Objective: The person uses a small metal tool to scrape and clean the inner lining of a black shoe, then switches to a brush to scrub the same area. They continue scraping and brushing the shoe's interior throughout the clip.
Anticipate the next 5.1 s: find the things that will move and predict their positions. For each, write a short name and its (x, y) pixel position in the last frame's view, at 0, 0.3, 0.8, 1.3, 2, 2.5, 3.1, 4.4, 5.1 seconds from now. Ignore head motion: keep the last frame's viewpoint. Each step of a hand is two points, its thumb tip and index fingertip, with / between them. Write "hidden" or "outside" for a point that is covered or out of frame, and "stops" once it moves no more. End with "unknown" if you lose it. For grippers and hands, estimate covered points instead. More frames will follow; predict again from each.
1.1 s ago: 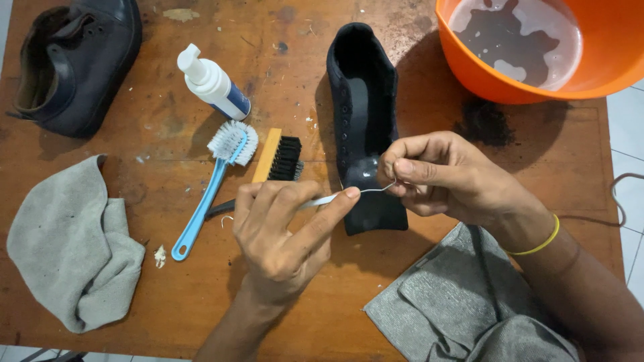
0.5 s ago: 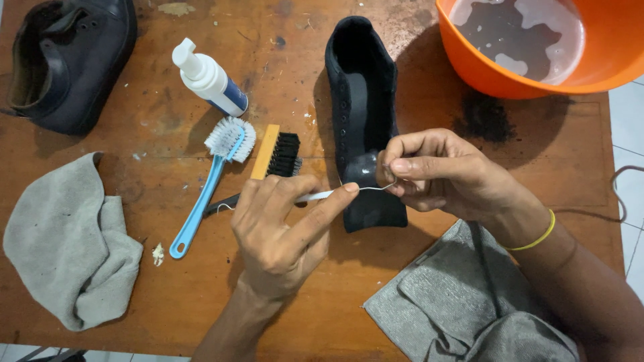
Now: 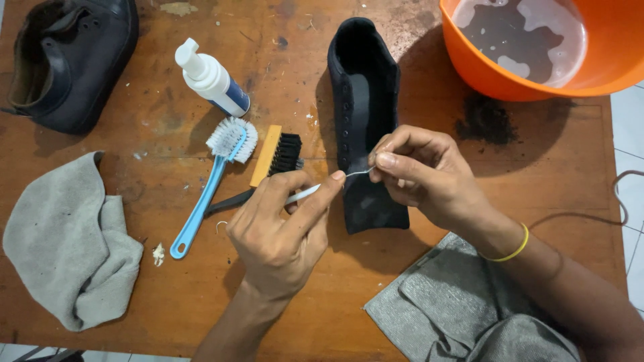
thin white tool with a bent wire tip: (316, 188) (319, 187) (311, 183) (319, 192) (315, 190) (317, 193) (320, 187) (331, 198) (327, 193)
left hand: (318, 178)/(342, 175) (311, 178)/(342, 174) (318, 179)/(337, 174) (308, 186)/(346, 183) (298, 185)/(339, 181) (315, 185)/(340, 182) (312, 183)/(340, 178) (345, 185)/(348, 186) (342, 188)/(345, 185)
right hand: (382, 159)/(383, 164) (393, 141)/(370, 156) (381, 155)/(375, 168) (390, 165)/(382, 174) (382, 175)/(370, 178) (382, 180)/(374, 178) (378, 170)/(374, 169) (388, 176)/(393, 178) (413, 152)/(414, 182)

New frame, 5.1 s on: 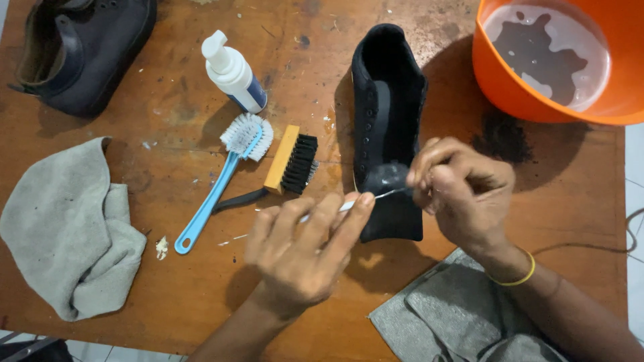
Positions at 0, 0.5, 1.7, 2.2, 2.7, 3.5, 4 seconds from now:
thin white tool with a bent wire tip: (349, 205) (329, 195) (331, 195) (326, 190) (330, 188) stops
left hand: (365, 201)/(371, 200) (329, 190)/(354, 178) (322, 189)/(356, 181) (339, 181)/(355, 180) (341, 180)/(357, 179) (332, 183)/(358, 179) (342, 182)/(358, 178)
right hand: (440, 170)/(437, 200) (394, 180)/(387, 158) (390, 184)/(390, 170) (385, 182)/(386, 168) (382, 179)/(381, 168) (384, 178)/(391, 160) (386, 178)/(389, 172)

